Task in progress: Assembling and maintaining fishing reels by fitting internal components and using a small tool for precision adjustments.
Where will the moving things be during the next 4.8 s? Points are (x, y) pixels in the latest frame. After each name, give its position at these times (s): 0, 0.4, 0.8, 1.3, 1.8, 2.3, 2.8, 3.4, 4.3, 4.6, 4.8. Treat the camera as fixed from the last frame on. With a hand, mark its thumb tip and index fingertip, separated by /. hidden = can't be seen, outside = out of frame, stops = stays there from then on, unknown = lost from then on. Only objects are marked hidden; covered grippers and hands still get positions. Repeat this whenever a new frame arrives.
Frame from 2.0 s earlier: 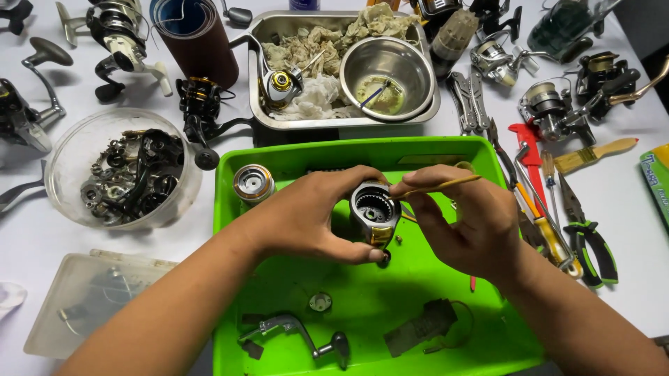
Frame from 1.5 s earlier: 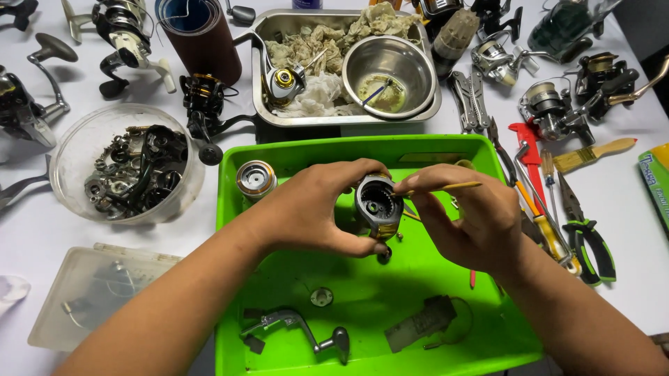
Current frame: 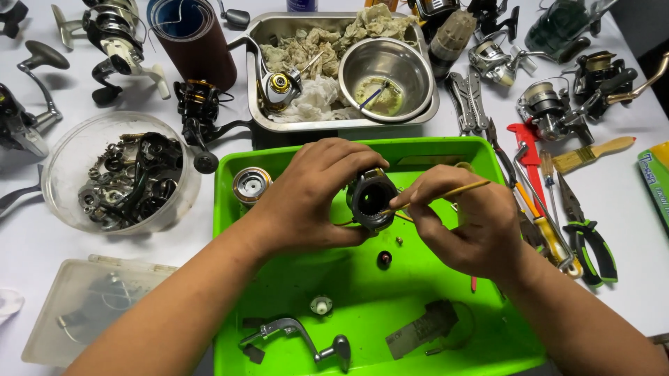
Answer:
thin yellow-handled brush: (437, 196) (436, 199) (431, 194) (425, 205) (430, 190) (433, 190) (422, 196) (418, 213) (426, 198) (436, 196) (430, 194)
left hand: (369, 229)/(382, 166) (366, 246)/(389, 165) (367, 254)/(396, 174) (367, 251)/(393, 173) (370, 248)/(382, 181) (378, 246)/(380, 181) (374, 249)/(383, 179) (372, 258)/(390, 182) (372, 258)/(388, 181) (372, 247)/(385, 176) (373, 243)/(384, 173)
right hand: (410, 206)/(413, 199) (410, 210)/(416, 205) (406, 201)/(409, 197) (404, 203)/(404, 201) (408, 195)/(410, 189) (411, 193)/(415, 188) (402, 197)/(403, 194) (396, 212)/(397, 209) (402, 200)/(407, 201) (414, 193)/(419, 196) (410, 191)/(413, 197)

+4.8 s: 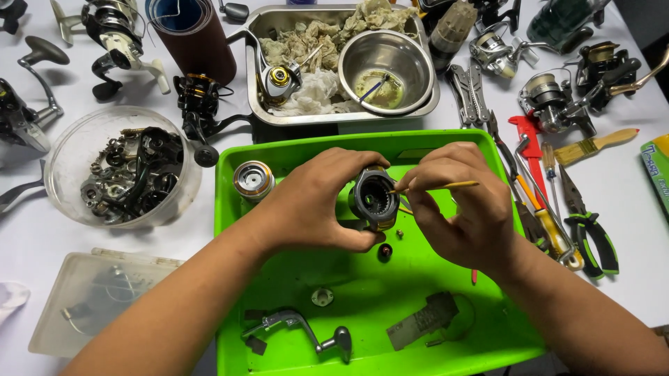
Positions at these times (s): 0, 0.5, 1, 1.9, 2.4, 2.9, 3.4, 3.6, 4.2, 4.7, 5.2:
grey reel rotor with gold bail wire: (374, 197) (374, 195) (373, 190) (370, 189) (372, 184) (374, 180) (378, 191) (378, 194) (379, 194) (376, 201) (376, 202)
thin yellow-handled brush: (432, 187) (428, 181) (455, 162) (417, 175) (425, 168) (434, 168) (432, 181) (426, 194) (444, 188) (429, 191) (427, 200)
left hand: (375, 236)/(386, 167) (370, 234)/(386, 164) (371, 231)/(384, 157) (365, 231)/(382, 145) (363, 215)/(384, 148) (369, 214)/(383, 141) (381, 232)/(395, 148) (380, 235)/(397, 154) (384, 237)/(395, 157) (378, 246)/(399, 161) (385, 250)/(399, 166)
right hand: (412, 184)/(415, 189) (408, 186)/(409, 188) (429, 170)/(434, 163) (401, 180)/(403, 180) (407, 174)/(409, 171) (409, 180)/(418, 172) (402, 182)/(416, 183) (400, 190)/(408, 192) (406, 177)/(421, 185) (400, 189)/(403, 189) (397, 196)/(401, 199)

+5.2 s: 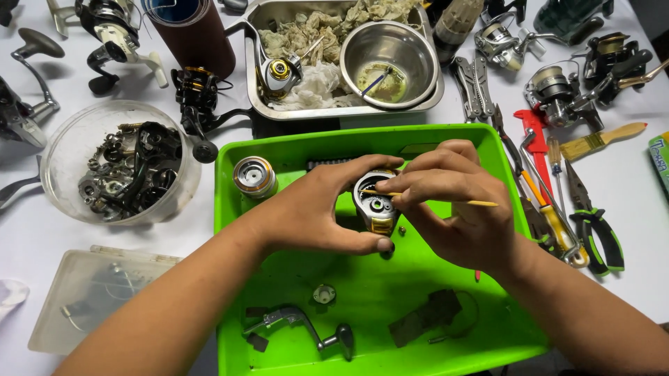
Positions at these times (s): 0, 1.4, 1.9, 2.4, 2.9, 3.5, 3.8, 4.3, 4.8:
grey reel rotor with gold bail wire: (377, 200) (370, 182) (369, 179) (371, 182) (376, 186) (378, 198) (377, 203) stops
thin yellow-handled brush: (431, 197) (425, 179) (431, 162) (435, 169) (448, 180) (433, 191) (427, 199) (437, 202) (428, 203)
left hand: (387, 248)/(401, 162) (371, 224)/(380, 146) (368, 219)/(382, 138) (377, 220)/(384, 145) (387, 233)/(393, 153) (379, 241)/(399, 163) (379, 245)/(404, 161) (373, 245)/(408, 165) (374, 242)/(407, 165)
right hand: (400, 193)/(404, 197) (403, 180)/(401, 182) (407, 171)/(409, 166) (405, 170)/(403, 168) (413, 176)/(413, 177) (401, 191)/(398, 189) (394, 201)/(390, 194) (403, 211)/(396, 212) (395, 203)/(390, 202)

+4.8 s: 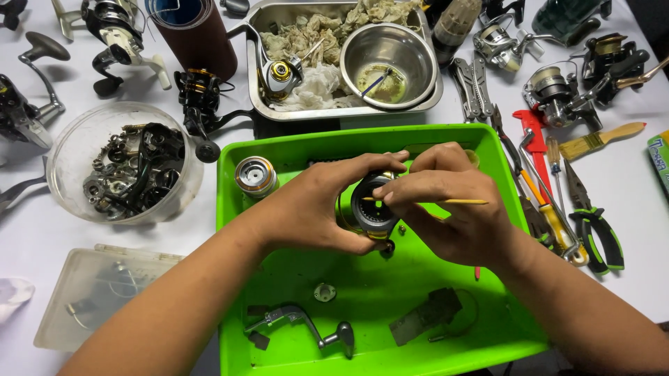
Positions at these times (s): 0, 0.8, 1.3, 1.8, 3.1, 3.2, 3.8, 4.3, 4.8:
grey reel rotor with gold bail wire: (374, 206) (376, 210) (376, 208) (373, 186) (369, 175) (369, 177) (363, 158) stops
thin yellow-handled brush: (425, 201) (426, 203) (423, 208) (441, 183) (431, 170) (424, 182) (494, 152) (464, 138) (449, 193)
left hand: (373, 241)/(405, 164) (373, 245)/(406, 170) (372, 243)/(403, 168) (378, 226)/(384, 148) (369, 203)/(380, 142) (367, 207)/(379, 145) (380, 201)/(373, 114) (384, 202)/(366, 117) (369, 188)/(361, 105)
right hand: (393, 202)/(388, 200) (395, 212)/(390, 211) (392, 210)/(386, 207) (411, 176)/(409, 182) (402, 182)/(394, 181) (396, 189)/(388, 188) (460, 151)/(462, 144) (446, 150)/(437, 138) (423, 187)/(407, 179)

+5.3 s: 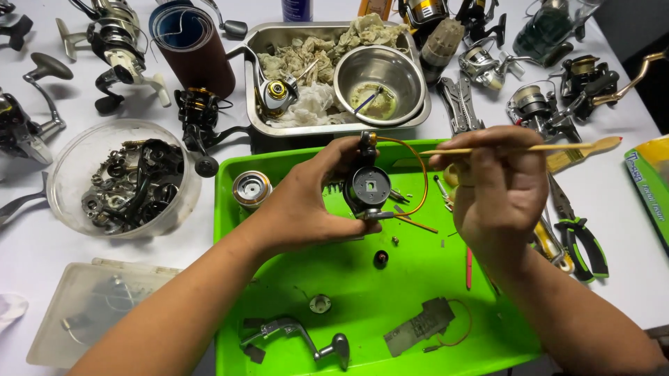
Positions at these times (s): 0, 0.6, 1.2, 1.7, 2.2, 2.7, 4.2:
grey reel rotor with gold bail wire: (369, 186) (364, 181) (365, 193) (365, 199) (370, 204) (366, 189) (371, 191)
thin yellow-handled brush: (504, 149) (475, 152) (437, 173) (431, 169) (429, 166) (443, 158) (441, 201)
left hand: (374, 228)/(366, 142) (376, 217)/(363, 147) (372, 233)/(365, 148) (372, 236)/(370, 154) (374, 242)/(377, 161) (361, 224)/(373, 152) (367, 223)/(379, 156)
right hand: (481, 150)/(482, 142) (464, 151)/(466, 145) (409, 174)/(408, 168) (398, 178)/(404, 171) (399, 180)/(404, 175) (413, 176)/(416, 157) (409, 191)/(412, 187)

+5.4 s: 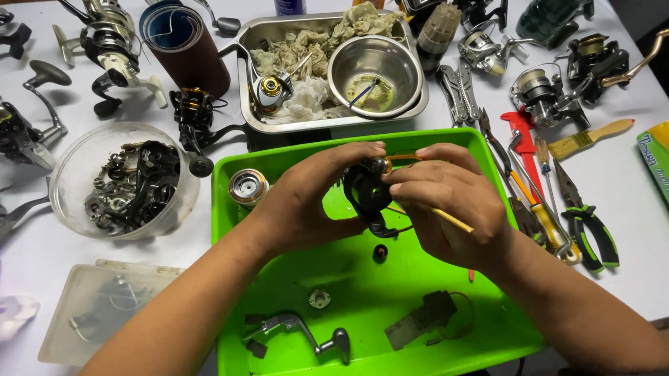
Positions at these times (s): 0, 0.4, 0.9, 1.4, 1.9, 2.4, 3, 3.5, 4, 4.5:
thin yellow-handled brush: (429, 208) (442, 186) (438, 195) (413, 236) (440, 212) (480, 216) (458, 215) (436, 223) (434, 222) (433, 210)
left hand: (370, 223)/(378, 153) (358, 220)/(372, 144) (362, 224)/(370, 144) (365, 227)/(364, 149) (371, 227)/(378, 160) (367, 217)/(364, 144) (366, 214)/(369, 142) (365, 215)/(367, 140) (362, 216)/(365, 141) (364, 219)/(368, 146)
right hand: (403, 196)/(397, 194) (414, 185)/(407, 178) (410, 191)/(406, 187) (398, 212)/(382, 206) (409, 203)/(403, 199) (440, 203)/(437, 193) (429, 203)/(422, 199) (414, 211)/(407, 208) (408, 210)/(400, 206) (401, 207)/(393, 194)

